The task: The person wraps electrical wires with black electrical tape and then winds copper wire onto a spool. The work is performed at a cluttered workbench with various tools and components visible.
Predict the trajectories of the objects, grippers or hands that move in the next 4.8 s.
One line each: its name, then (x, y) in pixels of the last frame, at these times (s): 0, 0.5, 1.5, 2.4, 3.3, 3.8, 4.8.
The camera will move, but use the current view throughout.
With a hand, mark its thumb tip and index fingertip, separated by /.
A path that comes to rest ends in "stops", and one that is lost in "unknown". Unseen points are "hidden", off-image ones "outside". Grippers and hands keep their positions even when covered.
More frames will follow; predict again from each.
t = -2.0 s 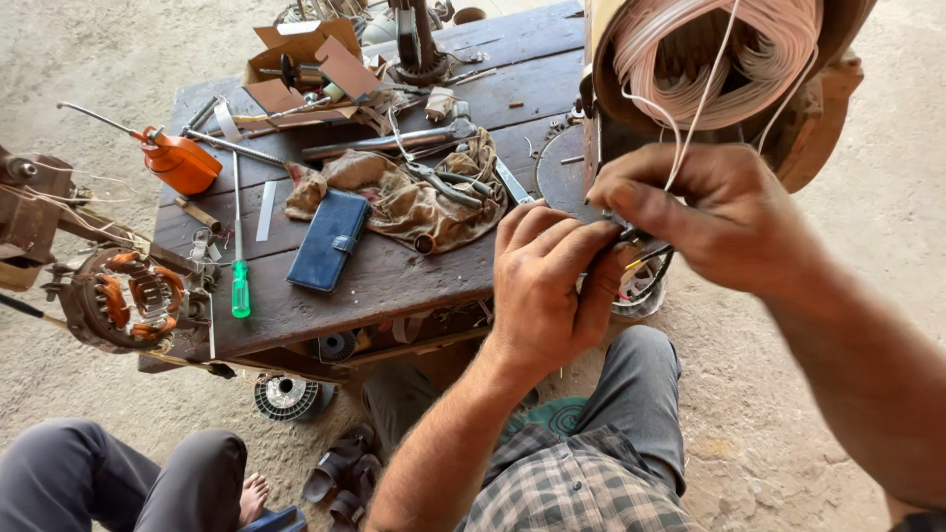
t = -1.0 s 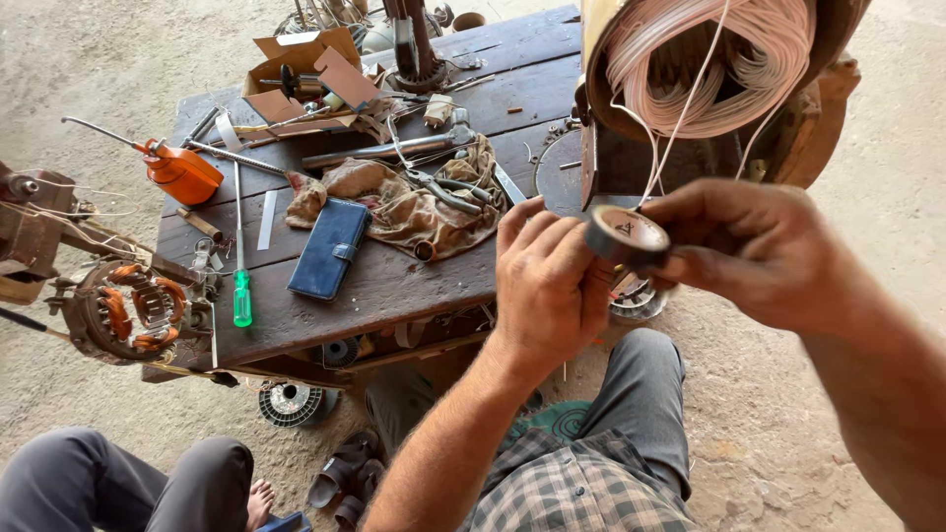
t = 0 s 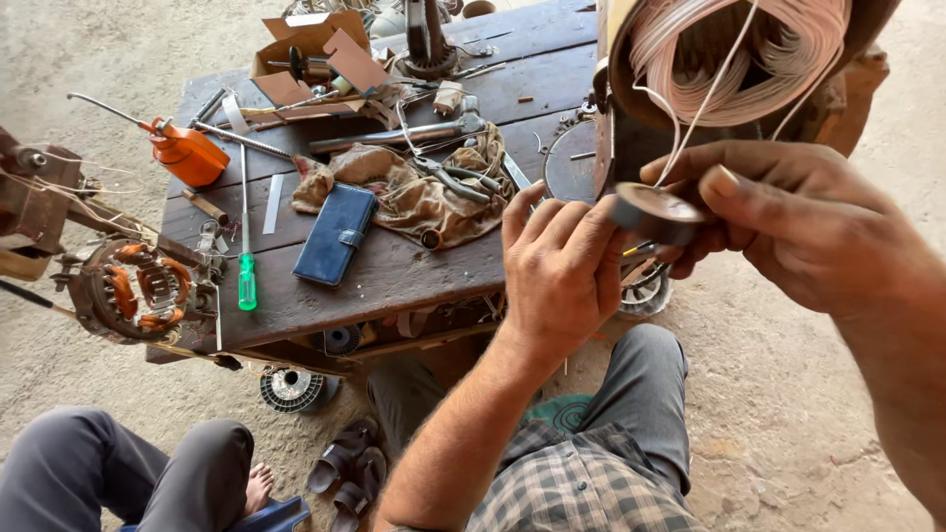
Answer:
black electrical tape roll: (658, 213) (681, 216) (648, 180) hidden (691, 230) (652, 392) (507, 255)
grey cable with taped lead wires: (628, 251) (642, 249) (635, 247) (652, 255) (635, 246) (629, 255) (622, 256)
left hand: (623, 224)/(619, 201) (642, 234)/(638, 217) (632, 232)/(626, 212) (654, 249)/(644, 228) (644, 222)/(666, 174) (609, 204)/(654, 191) (453, 409)/(447, 406)
right hand: (709, 189)/(668, 180) (667, 191)/(622, 193) (653, 216)/(668, 217) (631, 197)/(681, 122) (693, 199)/(675, 223) (635, 382)/(626, 384) (501, 239)/(501, 230)

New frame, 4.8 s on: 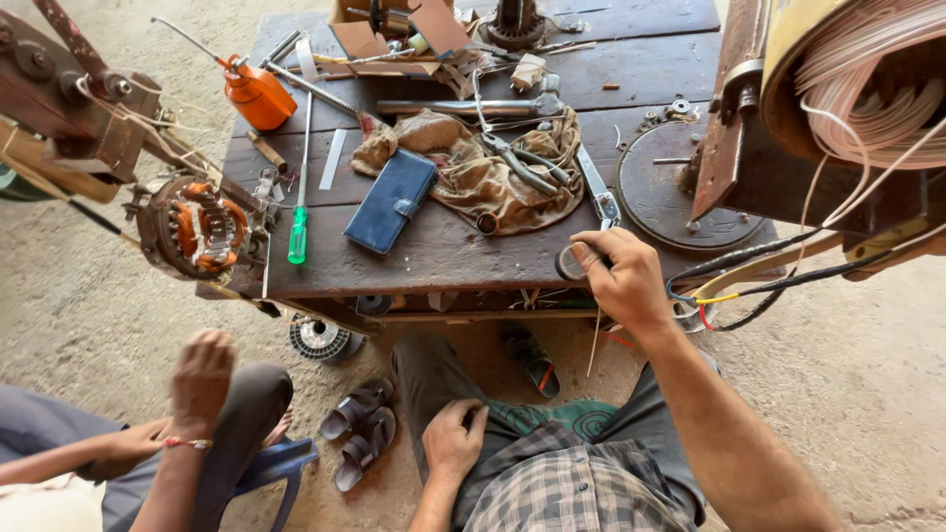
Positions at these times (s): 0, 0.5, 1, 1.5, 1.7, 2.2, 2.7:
black electrical tape roll: (576, 262) (787, 325) outside outside outside hidden hidden
left hand: (485, 402)/(478, 398) (484, 384)/(478, 383) (508, 389)/(500, 385) (517, 392)/(508, 390) (518, 390)/(508, 387) (509, 389)/(501, 386) (510, 382)/(503, 378)
right hand: (574, 244)/(575, 234) (788, 304)/(784, 303) outside outside outside outside unknown

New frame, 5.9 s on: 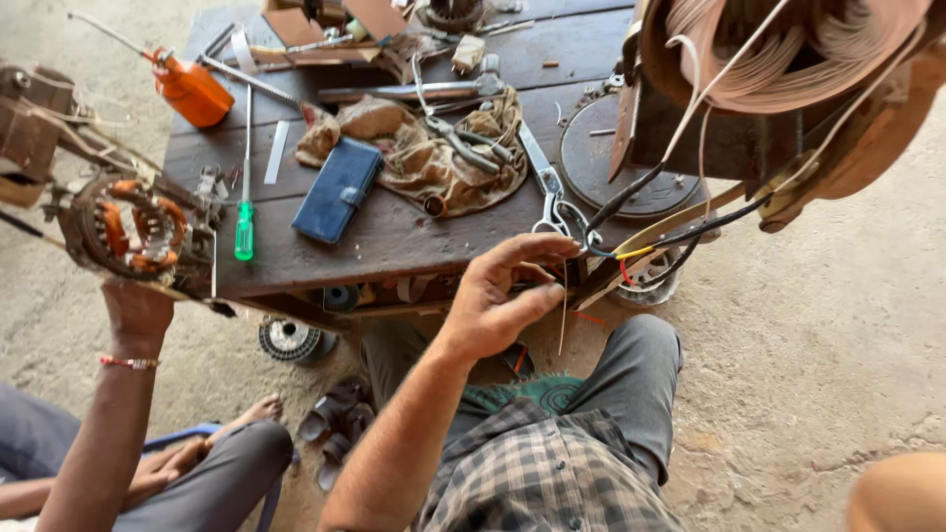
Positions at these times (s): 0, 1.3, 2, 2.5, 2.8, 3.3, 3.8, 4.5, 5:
grey cable with taped lead wires: (621, 248) (668, 277) (663, 279) (638, 238) (632, 214) (599, 167) (544, 146) (560, 194) (587, 200)
cream motor stator with pink-white windings: (783, 30) (783, 30) (783, 30) (783, 30) (783, 30) (783, 30) outside outside outside
left hand: (560, 293)/(567, 243) (698, 359)/(684, 307) (707, 348)/(700, 310) (686, 289)/(682, 262) (705, 265)/(690, 232) (682, 112)/(679, 109) (598, 60)/(596, 74) outside outside
right hand: outside/(945, 349) (705, 315)/(746, 266) (877, 174)/(894, 147) (883, 101)/(873, 66) (860, 20)/(920, 38) outside (714, 50)/outside outside outside

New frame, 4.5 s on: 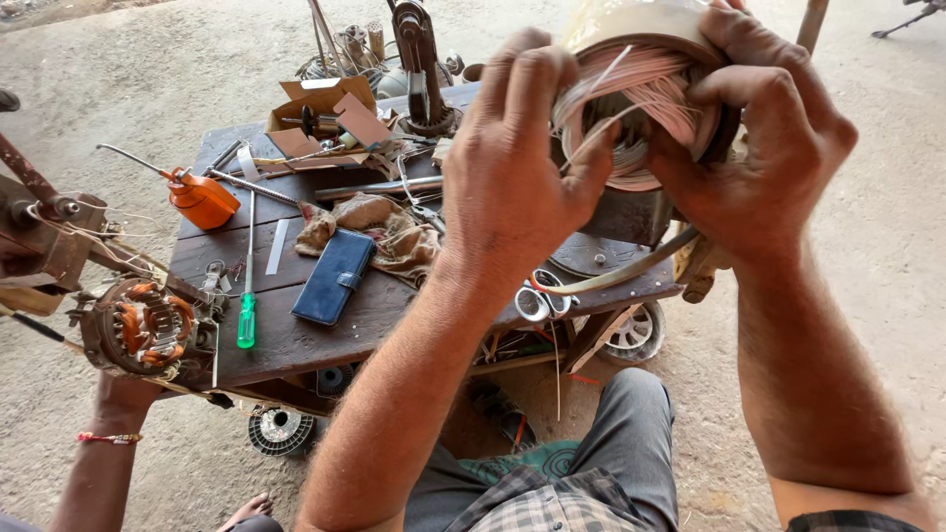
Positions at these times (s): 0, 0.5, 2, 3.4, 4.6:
grey cable with taped lead wires: (532, 266) (566, 262) (567, 245) (557, 265) (547, 267)
cream motor stator with pink-white windings: (639, 112) (664, 111) (664, 108) (647, 115) (645, 122)
left hand: (606, 130)/(561, 59) (640, 118)/(616, 62) (623, 112)/(613, 65) (578, 179)/(581, 124) (557, 274)/(552, 215)
right hand: (656, 105)/(705, 90) (684, 115)/(708, 93) (689, 134)/(718, 82) (664, 164)/(712, 84) (658, 262)/(691, 88)

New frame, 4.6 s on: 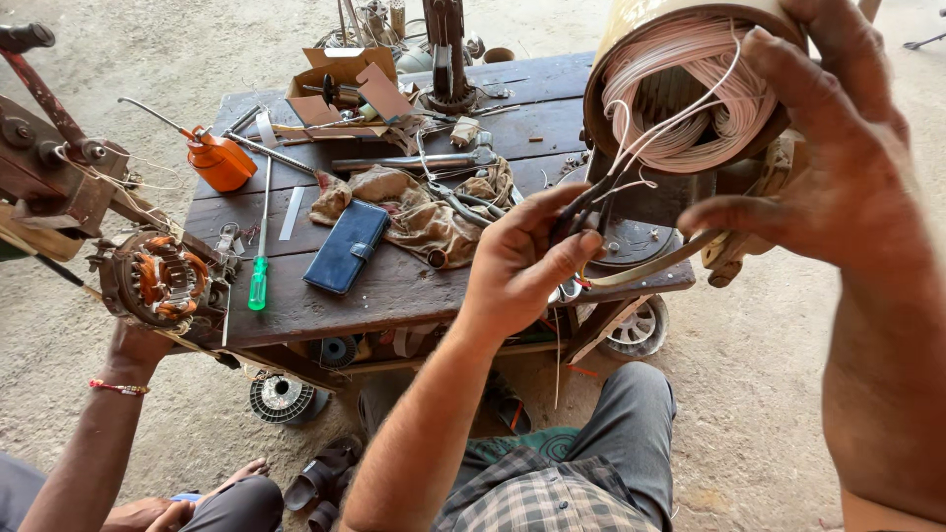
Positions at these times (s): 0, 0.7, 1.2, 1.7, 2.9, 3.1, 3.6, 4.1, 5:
grey cable with taped lead wires: (573, 236) (560, 209) (574, 196) (589, 194) (597, 217) (595, 210) (713, 229) (784, 241) (607, 193)
cream motor stator with pink-white windings: (692, 89) (690, 87) (690, 87) (690, 87) (685, 77) (675, 73) (780, 83) (843, 86) (696, 82)
left hand: (584, 242)/(582, 186) (567, 186)/(586, 184) (609, 129)/(600, 78) (636, 142)/(596, 102) (656, 66)/outside (650, 59)/outside (766, 91)/(814, 27) (828, 93)/(896, 19) (654, 146)/(627, 95)
right hand: (689, 234)/(746, 51) (593, 272)/(607, 247) (580, 247)/(592, 238) (603, 219)/(625, 178) (725, 123)/(786, 61) (686, 94)/(715, 25) (828, 85)/(822, 59) (943, 103)/(942, 68) (730, 113)/(777, 48)

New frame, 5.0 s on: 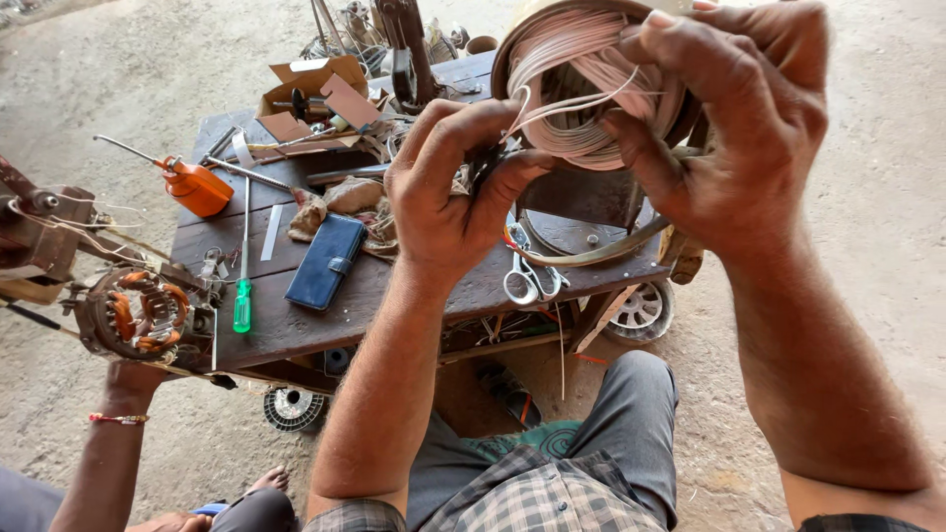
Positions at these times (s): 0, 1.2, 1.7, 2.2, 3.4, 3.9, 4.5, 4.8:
grey cable with taped lead wires: (506, 214) (497, 251) (460, 249) (468, 273) (460, 231) (493, 234) (507, 217) (480, 229)
cream motor stator with pink-white windings: (594, 86) (558, 94) (552, 97) (566, 100) (557, 91) (570, 84) (581, 75) (556, 80)
left hand: (547, 161)/(510, 111) (495, 130)/(490, 116) (434, 129)/(461, 98) (484, 152)/(481, 136) (512, 120)/(484, 71) (530, 81)/(504, 53) (540, 64)/(532, 72) (533, 91)/(498, 58)
right hand: (629, 117)/(653, 49) (604, 111)/(608, 67) (611, 98)/(623, 56) (629, 97)/(643, 56) (627, 87)/(640, 56) (619, 74)/(640, 52) (627, 79)/(648, 53) (603, 82)/(620, 59)

